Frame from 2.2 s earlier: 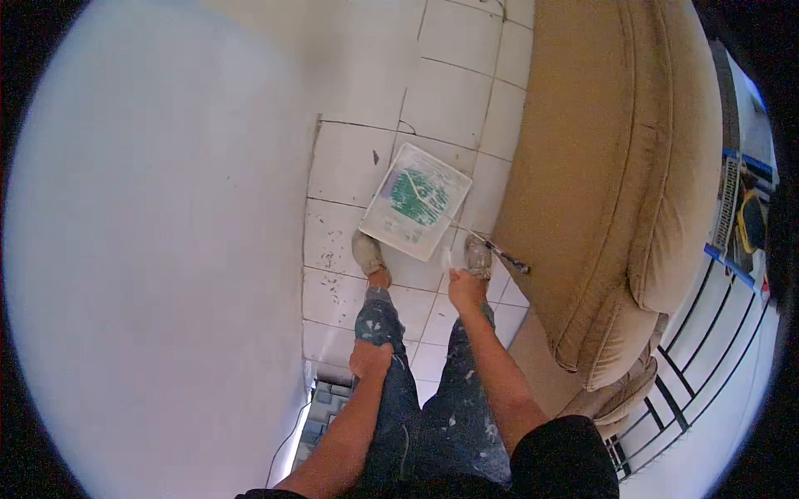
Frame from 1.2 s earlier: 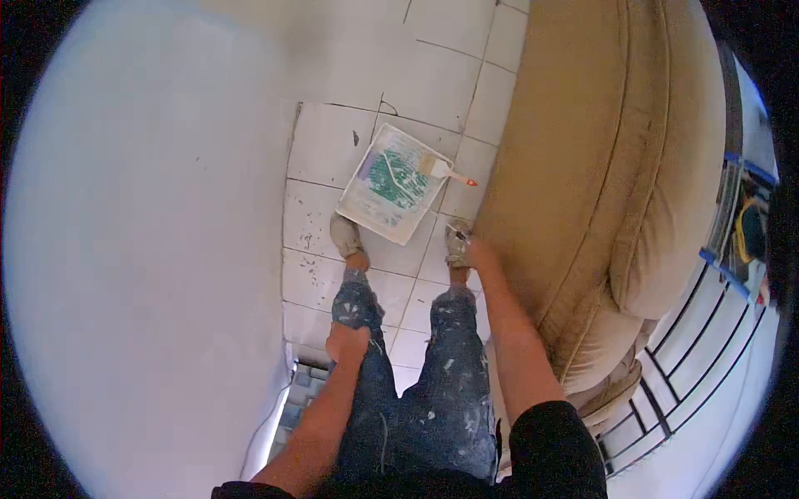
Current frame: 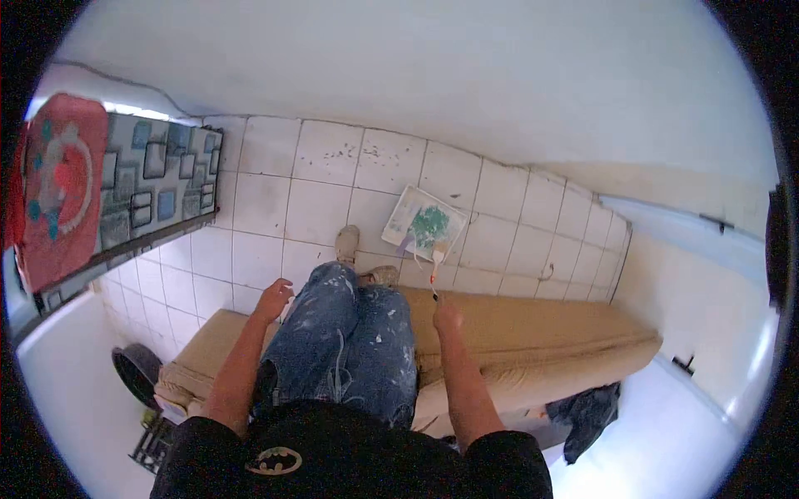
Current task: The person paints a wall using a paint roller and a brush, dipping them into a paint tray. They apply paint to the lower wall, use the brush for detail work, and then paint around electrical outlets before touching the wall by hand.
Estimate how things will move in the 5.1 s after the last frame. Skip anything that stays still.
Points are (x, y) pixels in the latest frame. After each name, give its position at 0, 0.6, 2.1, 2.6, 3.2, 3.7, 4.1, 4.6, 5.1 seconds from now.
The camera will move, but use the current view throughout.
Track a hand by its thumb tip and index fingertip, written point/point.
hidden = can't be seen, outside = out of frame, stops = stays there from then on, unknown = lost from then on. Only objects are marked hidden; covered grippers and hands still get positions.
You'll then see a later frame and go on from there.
long-handled paint roller: (421, 266) (407, 254) (374, 225) (379, 230) (377, 233) (392, 210) (393, 209) (397, 201) (393, 211)
left hand: (290, 289)/(290, 284) (291, 342)/(290, 341) (298, 342)/(295, 336) (303, 342)/(301, 337) (304, 338)/(302, 333) stops
right hand: (438, 305)/(442, 298) (426, 276)/(423, 262) (385, 244)/(379, 230) (391, 250)/(384, 232) (386, 254)/(381, 237) (403, 230)/(398, 214) (407, 227)/(400, 212) (411, 220)/(403, 206) (403, 231)/(400, 215)

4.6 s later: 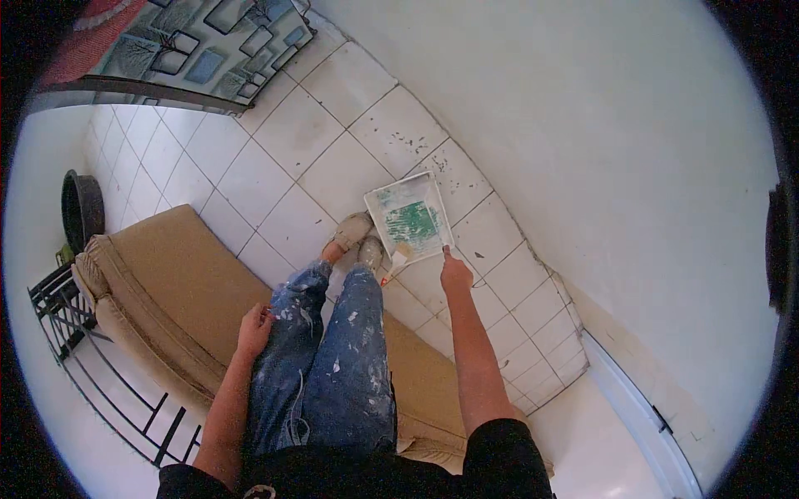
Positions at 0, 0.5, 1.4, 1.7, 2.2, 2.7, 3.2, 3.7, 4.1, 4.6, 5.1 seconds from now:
long-handled paint roller: (439, 232) (429, 239) (430, 289) (333, 184) hidden hidden hidden hidden hidden hidden hidden
left hand: (269, 316)/(270, 308) (272, 316)/(272, 309) (213, 295)/(217, 282) (180, 195)/(187, 179) unknown
right hand: (447, 265)/(447, 246) (433, 271)/(439, 252) (437, 368)/(447, 359) (381, 390)/(400, 377) unknown

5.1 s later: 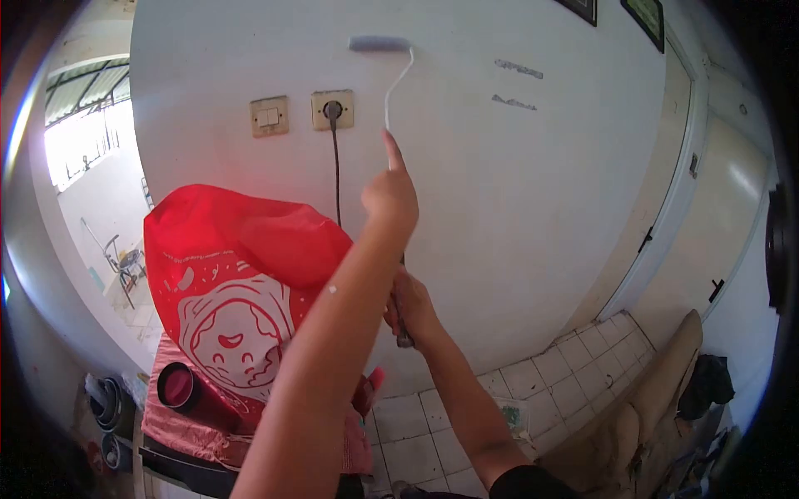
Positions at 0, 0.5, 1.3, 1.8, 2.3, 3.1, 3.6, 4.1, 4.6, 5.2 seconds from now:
long-handled paint roller: (392, 181) (401, 196) (400, 315) (382, 321) (376, 283) (377, 308) (383, 323) (420, 361) (399, 319) (391, 332)
left hand: (396, 196)/(379, 136) (404, 214)/(386, 154) (406, 330)/(391, 290) (388, 340)/(375, 304) (381, 300)/(365, 257) (387, 331)/(368, 291) (401, 341)/(374, 306) (436, 387)/(413, 356) (418, 345)/(393, 311) (407, 358)/(386, 320)
right hand: (401, 265)/(389, 291) (415, 275)/(404, 300) (414, 388)/(408, 403) (391, 395)/(387, 399) (387, 360)/(380, 362) (390, 379)/(389, 385) (405, 389)/(409, 394) (439, 423)/(442, 430) (413, 393)/(404, 396) (382, 417)/(383, 415)

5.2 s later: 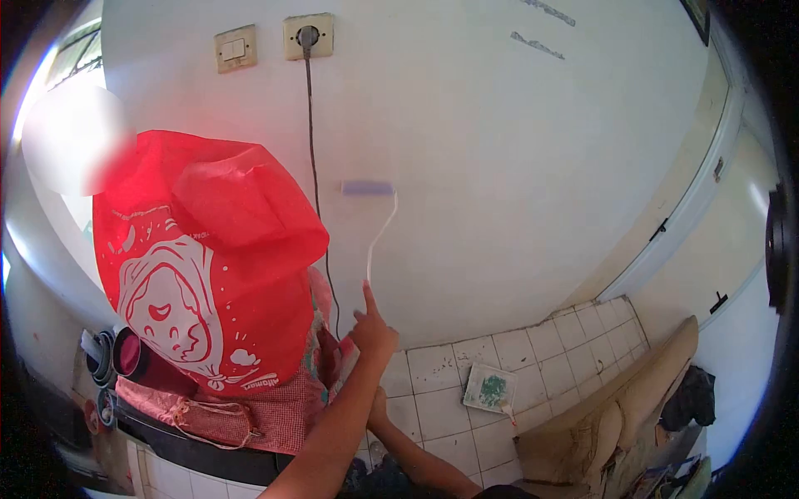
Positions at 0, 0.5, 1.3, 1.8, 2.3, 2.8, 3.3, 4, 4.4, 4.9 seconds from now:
long-handled paint roller: (368, 296) (383, 291) (399, 293) (412, 225) (451, 351) (403, 333) (424, 365) (427, 377) stops
left hand: (382, 327)/(362, 282) (396, 324)/(375, 278) (418, 331)/(391, 289) (438, 265)/(399, 209) (464, 366)/(455, 375) (413, 346)/(413, 355) (431, 369)/(423, 378) (441, 374)/(424, 388) (439, 368)/(426, 382) (435, 372)/(425, 385)
right hand: (350, 389)/(353, 385) (380, 375)/(367, 377) (400, 375)/(394, 392) (415, 316)/(408, 335) (432, 432)/(424, 441) (453, 396)/(458, 389) (379, 251)/(394, 201) (345, 175)/(361, 135) (347, 166)/(367, 127) (349, 164)/(365, 128)

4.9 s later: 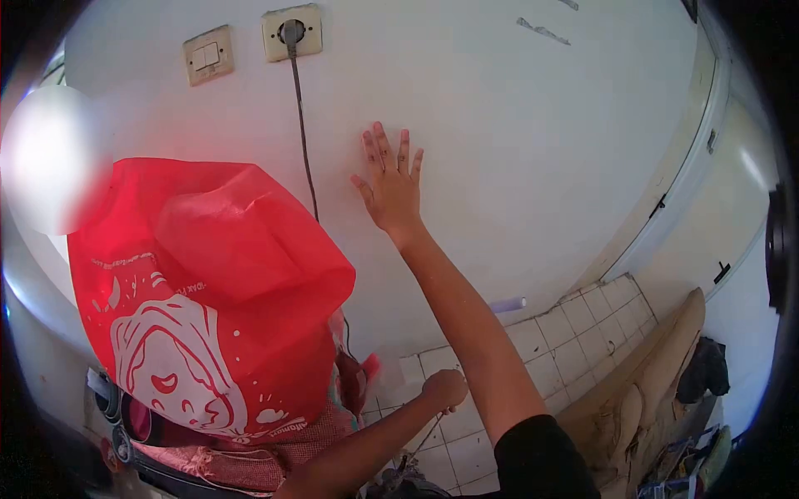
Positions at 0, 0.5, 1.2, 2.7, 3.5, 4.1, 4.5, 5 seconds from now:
right hand: (354, 175)/(369, 133) (352, 177)/(365, 135) (351, 173)/(372, 128) (351, 174)/(368, 131) (352, 176)/(354, 139) (347, 179)/(345, 141) (349, 181)/(348, 143) (416, 164)/(425, 116)

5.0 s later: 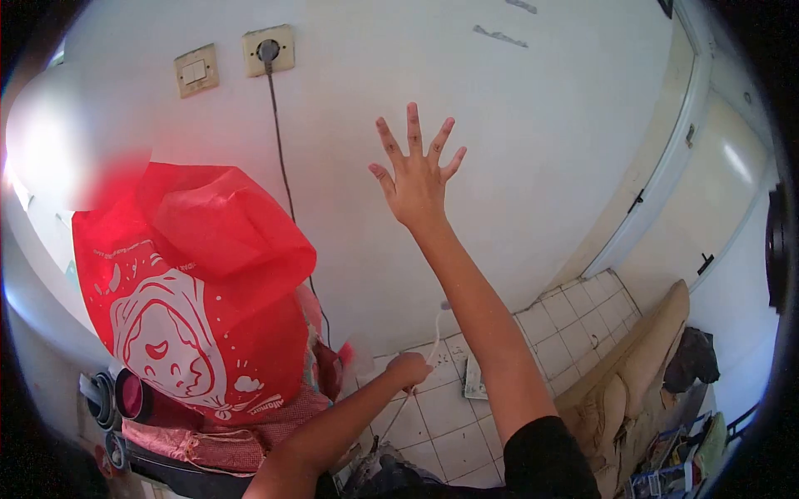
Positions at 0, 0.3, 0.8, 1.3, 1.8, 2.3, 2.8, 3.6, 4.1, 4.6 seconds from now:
long-handled paint roller: (421, 372) (417, 369) (411, 322) (394, 296) (392, 306) (394, 248) (399, 328) (366, 263) (347, 252) (347, 241)
left hand: (433, 369)/(419, 378) (429, 367)/(417, 375) (415, 319)/(418, 328) (393, 274)/(396, 284) (392, 287)/(387, 292) (391, 224)/(394, 232) (395, 305)/(395, 314) (366, 248)/(376, 260) (349, 237)/(348, 246) (349, 226)/(347, 231)
right hand: (373, 163)/(379, 121) (428, 188)/(459, 140) (422, 412)/(407, 418) (422, 387)/(415, 402) (415, 381)/(414, 407) (424, 332)/(426, 364) (431, 393)/(422, 417) (399, 362)/(395, 375) (368, 341)/(367, 357) (372, 330)/(375, 348)

